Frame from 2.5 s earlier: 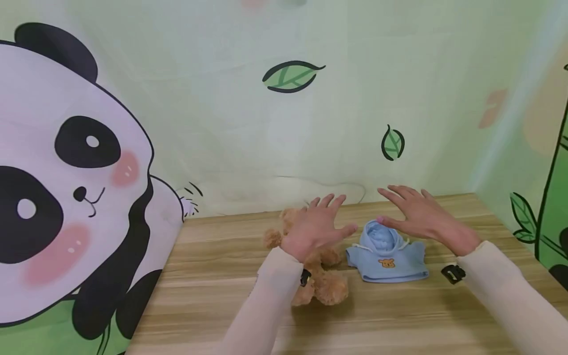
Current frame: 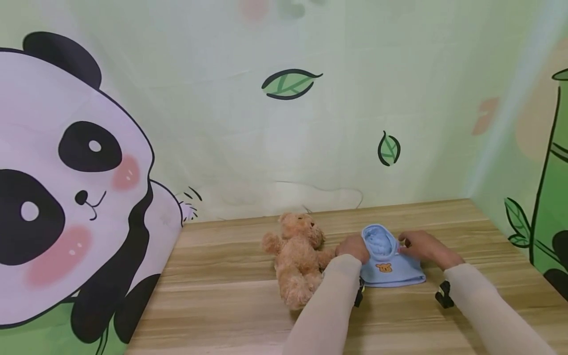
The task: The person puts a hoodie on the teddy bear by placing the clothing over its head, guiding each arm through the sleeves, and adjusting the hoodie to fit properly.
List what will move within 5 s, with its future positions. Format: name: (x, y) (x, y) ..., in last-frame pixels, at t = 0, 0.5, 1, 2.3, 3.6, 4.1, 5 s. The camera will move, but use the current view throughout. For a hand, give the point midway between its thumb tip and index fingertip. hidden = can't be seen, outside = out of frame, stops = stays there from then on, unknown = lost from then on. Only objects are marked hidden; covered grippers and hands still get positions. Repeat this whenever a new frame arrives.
light blue toy hoodie: (388, 260) (389, 261) (390, 261) (388, 233) (346, 214) (322, 222) (306, 240)
right hand: (387, 240) (388, 246) (390, 245) (392, 218) (359, 200) (336, 207) (320, 227)

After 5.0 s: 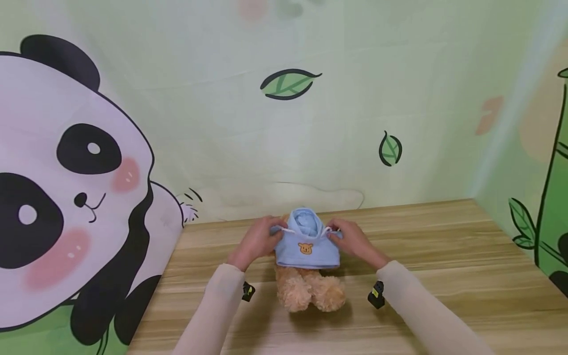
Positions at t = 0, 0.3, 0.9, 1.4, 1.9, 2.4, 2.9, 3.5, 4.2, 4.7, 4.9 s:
light blue toy hoodie: (306, 242) (305, 243) (296, 242) (313, 243) (330, 245) (331, 245) (330, 243) (332, 242) (334, 239) (334, 222) (333, 213)
brown teddy bear: (306, 278) (306, 278) (296, 274) (316, 277) (333, 278) (333, 278) (336, 280) (339, 281) (342, 271) stops
left hand: (283, 227) (278, 231) (268, 236) (283, 237) (298, 239) (312, 254) (314, 252) (311, 255) (314, 242) (312, 218) (311, 210)
right hand: (321, 228) (319, 232) (311, 234) (327, 233) (343, 233) (343, 234) (338, 247) (341, 252) (343, 240) (342, 217) (340, 208)

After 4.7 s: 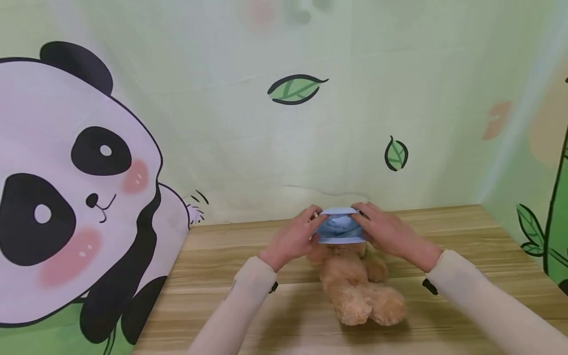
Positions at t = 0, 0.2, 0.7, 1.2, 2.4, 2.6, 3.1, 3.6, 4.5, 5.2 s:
light blue toy hoodie: (340, 226) (339, 216) (338, 199) (337, 202) (335, 207) (334, 208) (335, 212) (335, 214) (338, 216) (336, 219)
brown teddy bear: (350, 278) (350, 278) (350, 278) (350, 278) (350, 278) (350, 278) (350, 278) (350, 278) (345, 269) (339, 269)
left hand: (318, 221) (317, 213) (316, 200) (316, 205) (316, 211) (315, 214) (318, 223) (325, 225) (322, 227) (319, 233)
right hand: (347, 221) (346, 212) (343, 197) (344, 204) (343, 211) (343, 213) (344, 221) (347, 228) (346, 226) (339, 231)

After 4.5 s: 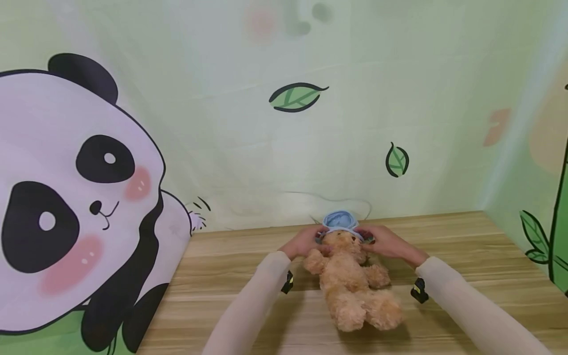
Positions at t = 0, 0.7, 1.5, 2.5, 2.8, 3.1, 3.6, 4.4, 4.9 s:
light blue toy hoodie: (340, 222) (337, 224) (336, 230) (335, 230) (336, 231) (336, 230) (337, 232) stops
left hand: (324, 233) (321, 239) (319, 244) (312, 244) stops
right hand: (347, 232) (340, 237) (344, 244) stops

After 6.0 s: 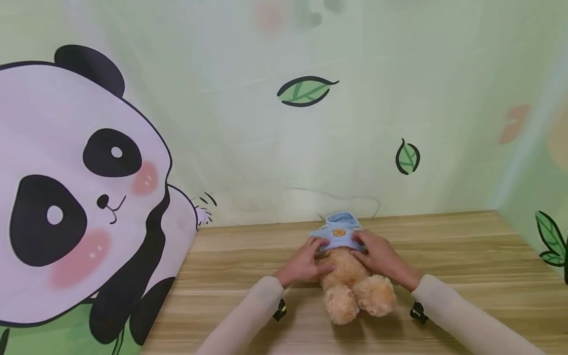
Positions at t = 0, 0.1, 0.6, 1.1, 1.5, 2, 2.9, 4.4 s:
left hand: (326, 248) (326, 250) (325, 259) (327, 259) (322, 264) (323, 263) stops
right hand: (344, 241) (343, 243) (344, 250) (343, 258) stops

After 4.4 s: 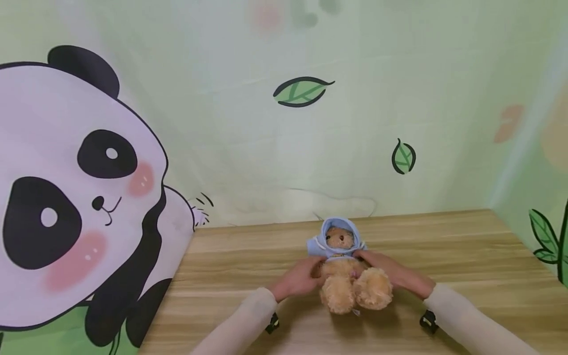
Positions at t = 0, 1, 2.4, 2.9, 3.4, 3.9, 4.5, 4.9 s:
light blue toy hoodie: (336, 243) (340, 232) (350, 226) (338, 233) (316, 240) (314, 241) (334, 235) (335, 231)
brown teddy bear: (347, 275) (338, 278) (337, 269) (340, 271) (340, 271) (340, 271) (341, 273) (341, 277)
left hand: (322, 260) (313, 250) (316, 244) (316, 239) (320, 219) (319, 221) (319, 229) (321, 231)

